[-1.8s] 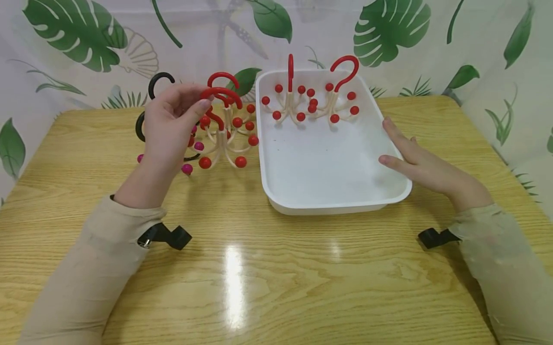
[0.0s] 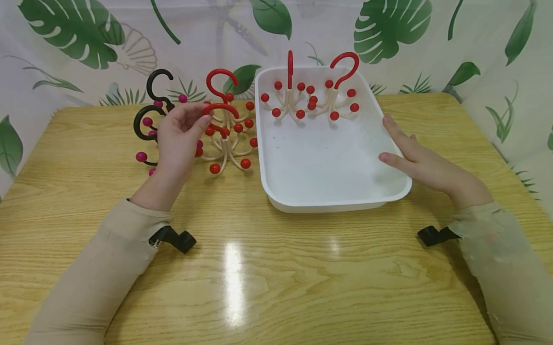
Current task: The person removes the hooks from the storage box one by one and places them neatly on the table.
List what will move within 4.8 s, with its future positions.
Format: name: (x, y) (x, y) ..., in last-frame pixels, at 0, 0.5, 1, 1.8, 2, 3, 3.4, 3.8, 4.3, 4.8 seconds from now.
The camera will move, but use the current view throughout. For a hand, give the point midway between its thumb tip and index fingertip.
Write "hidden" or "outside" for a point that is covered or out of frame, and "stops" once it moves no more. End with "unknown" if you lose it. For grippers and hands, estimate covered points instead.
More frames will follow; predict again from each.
left hand: (224, 115) (225, 111) (236, 98) (268, 86) (276, 86) (303, 65) (302, 67) (299, 72) (302, 79) (306, 80)

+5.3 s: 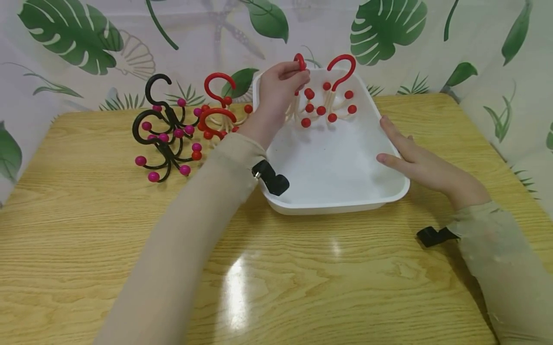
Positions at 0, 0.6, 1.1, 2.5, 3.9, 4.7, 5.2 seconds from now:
beige multi-arm hanger with red hook: (296, 95) (307, 95) (299, 116) (200, 176) (168, 180) stops
left hand: (313, 77) (325, 73) (317, 88) (207, 153) (166, 159) (163, 156) (152, 133)

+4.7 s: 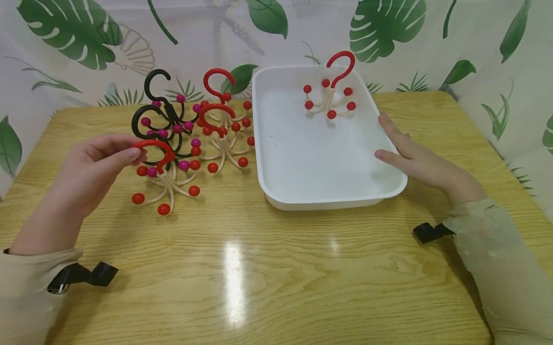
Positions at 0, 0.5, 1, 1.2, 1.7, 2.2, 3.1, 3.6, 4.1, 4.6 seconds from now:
left hand: (162, 151) (151, 127) (207, 121) (238, 124) (293, 124) (325, 112) (331, 78) (333, 71) (334, 76) (337, 78)

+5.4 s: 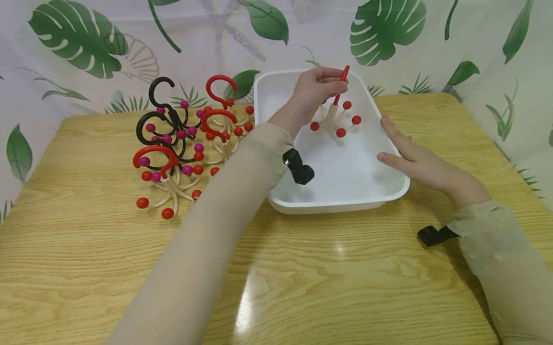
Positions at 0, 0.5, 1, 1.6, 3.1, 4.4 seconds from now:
beige multi-arm hanger with red hook: (334, 106) (345, 104) (335, 119) (279, 154) (228, 181) (226, 184)
left hand: (348, 87) (360, 79) (349, 88) (298, 113) (238, 152) (200, 157)

